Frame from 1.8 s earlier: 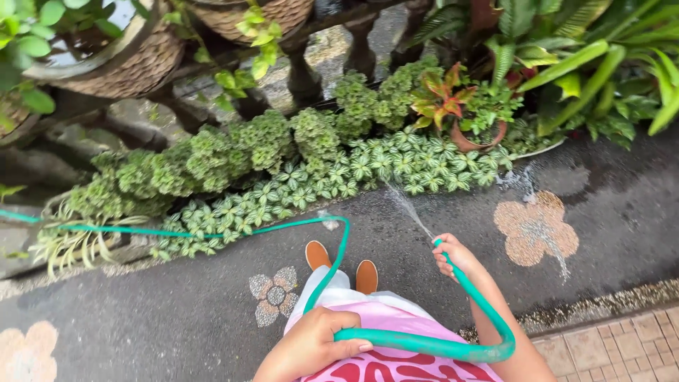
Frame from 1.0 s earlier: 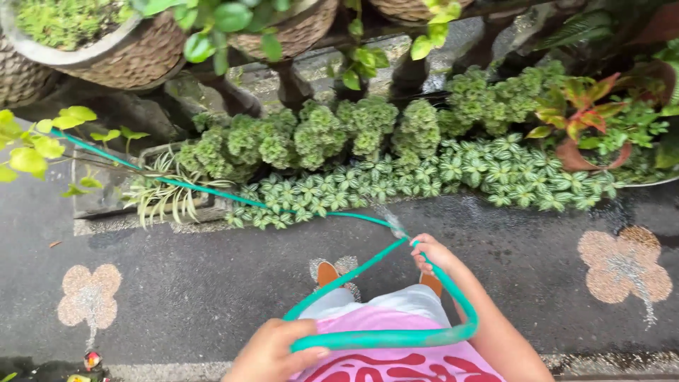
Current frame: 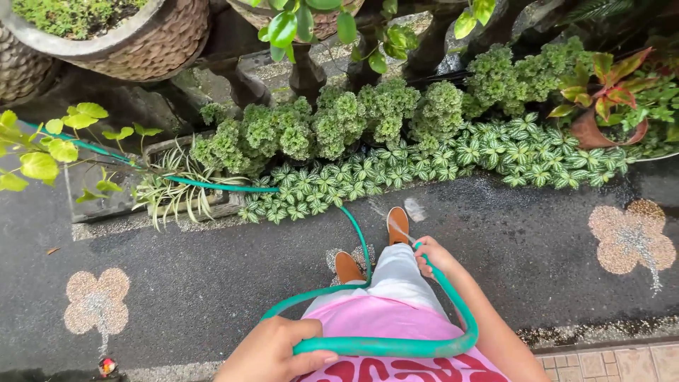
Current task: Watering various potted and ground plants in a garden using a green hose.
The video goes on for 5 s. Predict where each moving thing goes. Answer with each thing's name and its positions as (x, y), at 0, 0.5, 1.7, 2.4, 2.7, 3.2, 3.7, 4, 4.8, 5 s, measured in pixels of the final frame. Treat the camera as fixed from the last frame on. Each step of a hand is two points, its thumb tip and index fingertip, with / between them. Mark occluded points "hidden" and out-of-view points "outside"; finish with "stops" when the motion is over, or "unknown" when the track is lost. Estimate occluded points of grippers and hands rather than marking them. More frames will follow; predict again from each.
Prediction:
green garden hose: (419, 349) (446, 342) (566, 293) (577, 280) (561, 280) (517, 276) (488, 281) (465, 291) (445, 296) (447, 298)
left hand: (334, 358)/(307, 356) (357, 355)/(328, 351) (507, 269)/(468, 268) (522, 253)/(478, 249) (502, 254)/(461, 252) (448, 252)/(421, 256) (401, 260)/(379, 262) (377, 265)/(358, 264) (351, 275)/(328, 273) (351, 277)/(331, 276)
right hand: (416, 257)/(416, 244) (481, 215)/(487, 201) (532, 184)/(534, 174) (525, 175)/(525, 165) (512, 180)/(513, 170) (498, 193)/(502, 183) (497, 190)/(503, 180) (480, 198)/(486, 190) (443, 190)/(446, 180) (448, 183)/(452, 172)

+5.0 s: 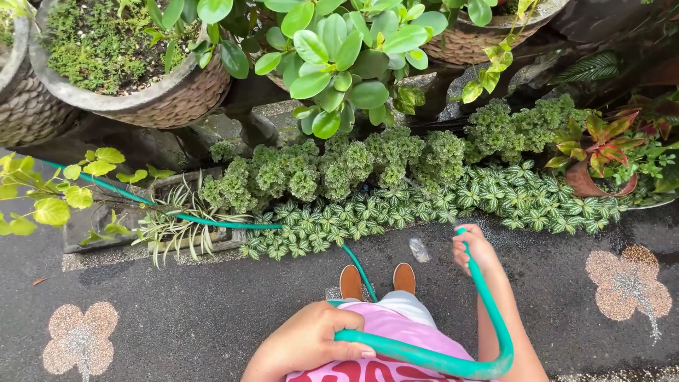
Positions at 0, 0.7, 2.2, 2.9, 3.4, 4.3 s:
green garden hose: (462, 368) (459, 369) (455, 367) (449, 363) (449, 353) (440, 361)
left hand: (370, 353)/(348, 348) (374, 356)/(344, 347) (367, 345)/(342, 339) (363, 343)/(339, 337) (366, 339)/(342, 335) (357, 350)/(336, 346)
right hand: (455, 238)/(459, 227) (460, 233)/(463, 221) (469, 242)/(472, 232) (454, 240)/(455, 229) (440, 257)/(440, 248) (431, 260)/(430, 253)

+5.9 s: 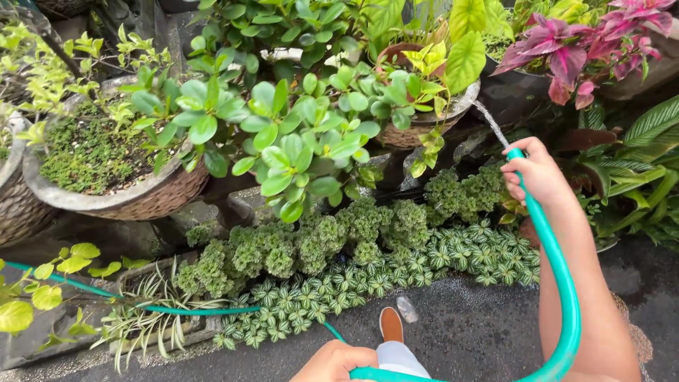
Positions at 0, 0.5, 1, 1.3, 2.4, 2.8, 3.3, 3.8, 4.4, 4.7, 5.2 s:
green garden hose: (562, 355) (596, 263) (612, 201) (607, 193) (511, 213) (499, 210) (504, 215) (516, 222) (548, 219) (558, 222) (563, 222)
right hand: (505, 169)/(510, 152) (502, 119)/(496, 104) (493, 91)/(484, 85) (492, 84)/(485, 77) (466, 101)/(458, 95) (453, 102)/(444, 97) (485, 125)/(481, 116) (496, 132)/(492, 125) (512, 128)/(509, 119) (522, 129)/(518, 119) (527, 128)/(527, 117)

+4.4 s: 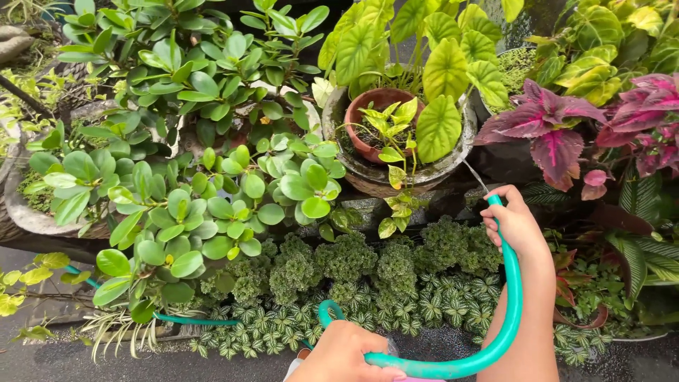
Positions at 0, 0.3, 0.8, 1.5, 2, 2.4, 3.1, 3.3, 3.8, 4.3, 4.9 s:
green garden hose: (493, 351) (507, 358) (512, 360) (508, 367) (498, 369) (490, 371) (430, 356) (418, 352) (397, 350) (399, 351) (401, 338)
left hand: (404, 371)/(364, 366) (412, 372)/(378, 369) (415, 377)/(375, 367) outside/(372, 379) outside/(366, 381) outside (335, 381)/outside outside outside/(265, 381) outside/(269, 381) (315, 377)/(273, 378)
right hand: (487, 215)/(486, 201) (499, 218)/(497, 204) (507, 217)/(509, 204) (506, 217)/(510, 203) (483, 225)/(481, 211) (467, 226)/(466, 212) (406, 216)/(400, 203) (396, 216)/(393, 202) (394, 220)/(393, 207) (393, 216)/(391, 203) (398, 197)/(397, 182)

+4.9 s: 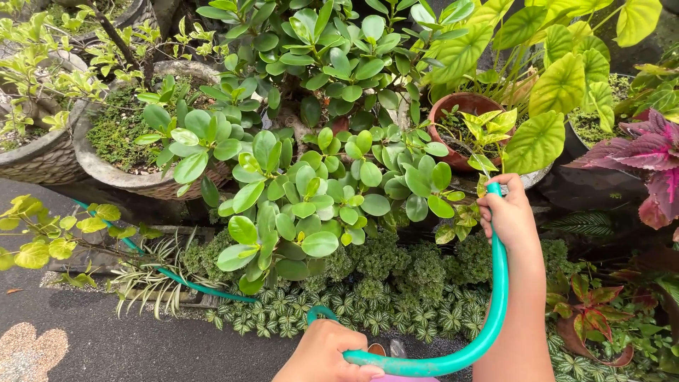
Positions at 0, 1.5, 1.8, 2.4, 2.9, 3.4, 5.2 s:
green garden hose: (483, 343) (556, 207) (545, 187) (606, 163) (618, 153) (629, 159) (609, 155)
left hand: (382, 365)/(340, 360) (520, 247)/(490, 277) (522, 226)/(498, 259) (582, 207)/(551, 243) (583, 203)/(548, 239) (592, 212)/(558, 250) unknown
right hand: (487, 202)/(488, 187) (507, 42)/(510, 19) (520, 65)/(511, 55) (554, 24)/(538, 22) (573, 14)/(561, 12) (605, 21)/(594, 20) (623, 21)/(615, 14)

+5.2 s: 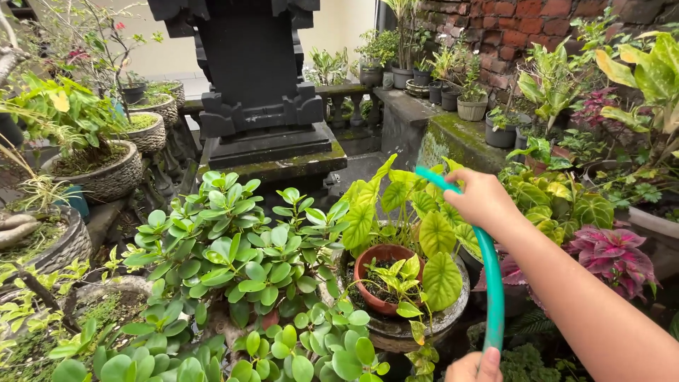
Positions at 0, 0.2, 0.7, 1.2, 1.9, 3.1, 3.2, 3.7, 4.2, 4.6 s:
green garden hose: (494, 289) (489, 287) (487, 285) (484, 278) (512, 272) (555, 286) (549, 283) (569, 294) (579, 298) (581, 293)
right hand: (449, 198)/(445, 192) (447, 202)/(441, 191) (431, 206)/(427, 202) (428, 190)/(424, 181) (454, 184)/(452, 177) (495, 200)/(500, 200) (501, 194)/(502, 192) (516, 201)/(520, 203) (540, 201)/(542, 195) (562, 201)/(575, 203)

